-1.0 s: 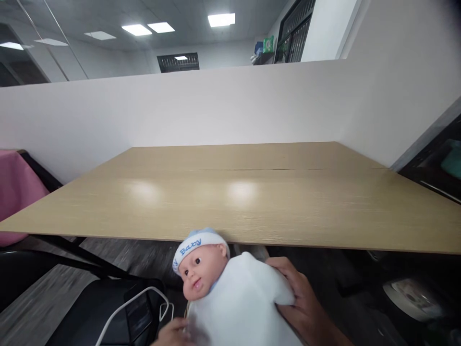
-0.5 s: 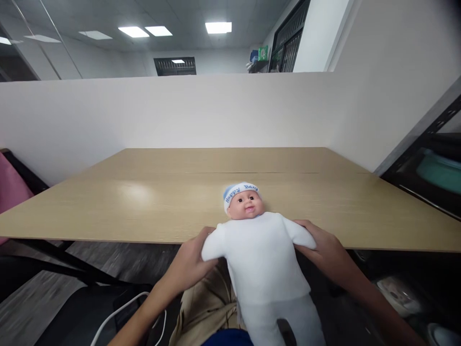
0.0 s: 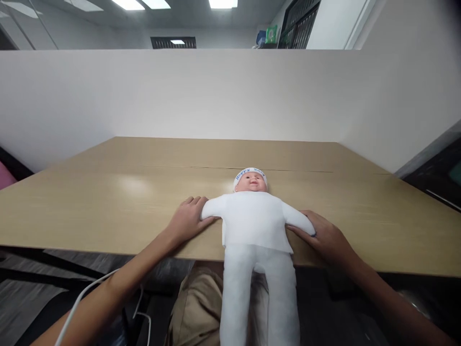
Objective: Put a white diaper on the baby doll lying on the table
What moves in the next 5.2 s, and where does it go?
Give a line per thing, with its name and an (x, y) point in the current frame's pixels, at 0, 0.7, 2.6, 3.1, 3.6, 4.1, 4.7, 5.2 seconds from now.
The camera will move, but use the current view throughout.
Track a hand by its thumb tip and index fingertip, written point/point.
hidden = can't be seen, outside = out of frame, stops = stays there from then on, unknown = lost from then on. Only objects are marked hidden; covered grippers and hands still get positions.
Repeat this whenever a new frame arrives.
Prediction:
baby doll in white outfit: (256, 240) (239, 174) (241, 167) stops
left hand: (217, 216)/(208, 208) (215, 166)/(207, 160) unknown
right hand: (292, 226)/(295, 219) (265, 170)/(268, 166) unknown

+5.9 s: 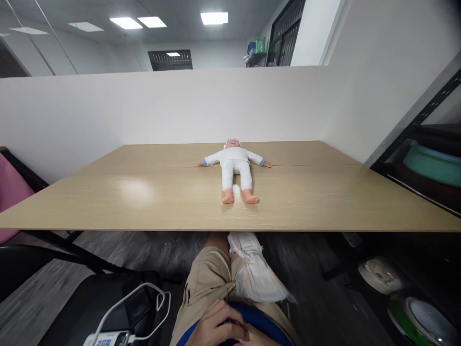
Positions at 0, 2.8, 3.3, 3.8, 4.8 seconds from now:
white diaper: (254, 269) hidden hidden (240, 235) (243, 222)

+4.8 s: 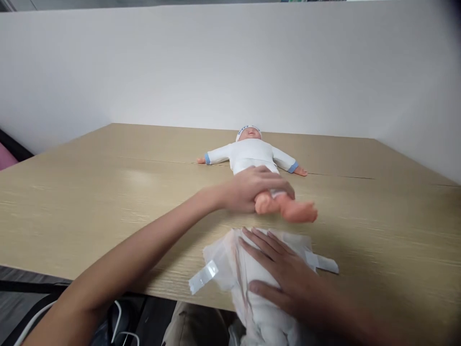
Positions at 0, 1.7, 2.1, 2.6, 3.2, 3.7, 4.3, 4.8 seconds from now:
white diaper: (265, 286) (258, 212) (258, 212) (258, 212) (261, 208) (260, 175) (251, 173) (250, 182)
left hand: (273, 205)/(292, 204) (259, 208)/(273, 191) (218, 209)/(246, 209) (232, 213)/(247, 208) (245, 225)/(247, 205) (246, 158)/(241, 163) (244, 152)/(241, 156) (240, 148)/(238, 148)
right hand: (251, 283)/(238, 243) (284, 205)/(272, 189) (295, 219)/(275, 212) (285, 224)/(272, 210) (281, 211)/(270, 205) (280, 164)/(275, 169) (262, 157)/(257, 161) (283, 183)/(290, 186)

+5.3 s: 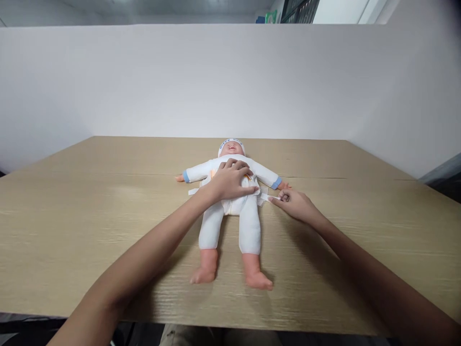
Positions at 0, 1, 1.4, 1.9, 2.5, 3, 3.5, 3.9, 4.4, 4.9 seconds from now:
white diaper: (235, 197) (226, 192) (228, 196) (226, 196) (224, 196) (227, 197) (225, 196) (231, 197) stops
left hand: (258, 190)/(253, 178) (211, 182)/(211, 169) (201, 191)/(192, 194) (203, 180)/(195, 187) (209, 175)/(203, 184) (213, 166)/(212, 176) (219, 175)/(214, 184) (225, 215)/(217, 224) (231, 215)/(222, 216) (230, 215)/(221, 206)
right hand: (267, 198)/(282, 204) (242, 188)/(234, 175) (214, 179)/(223, 176) (212, 180)/(213, 176) (208, 185)/(215, 176) (217, 173)/(223, 181) (227, 174)/(225, 170) (242, 222)/(242, 225) (238, 216)/(243, 217) (236, 214)/(243, 209)

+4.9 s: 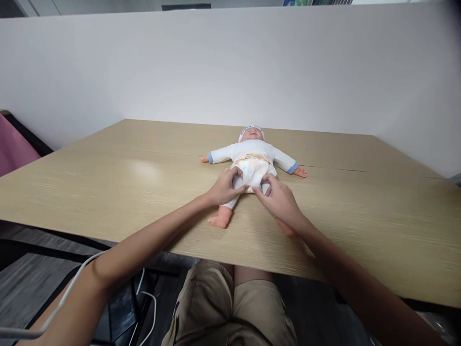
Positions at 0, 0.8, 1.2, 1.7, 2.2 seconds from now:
left hand: (249, 187)/(242, 180) (246, 178)/(244, 179) (241, 177)/(237, 177) (239, 154)/(236, 151) (237, 147)/(232, 150)
right hand: (254, 188)/(260, 185) (260, 179)/(262, 185) (266, 184)/(267, 186) (265, 156)/(267, 155) (268, 148)/(272, 152)

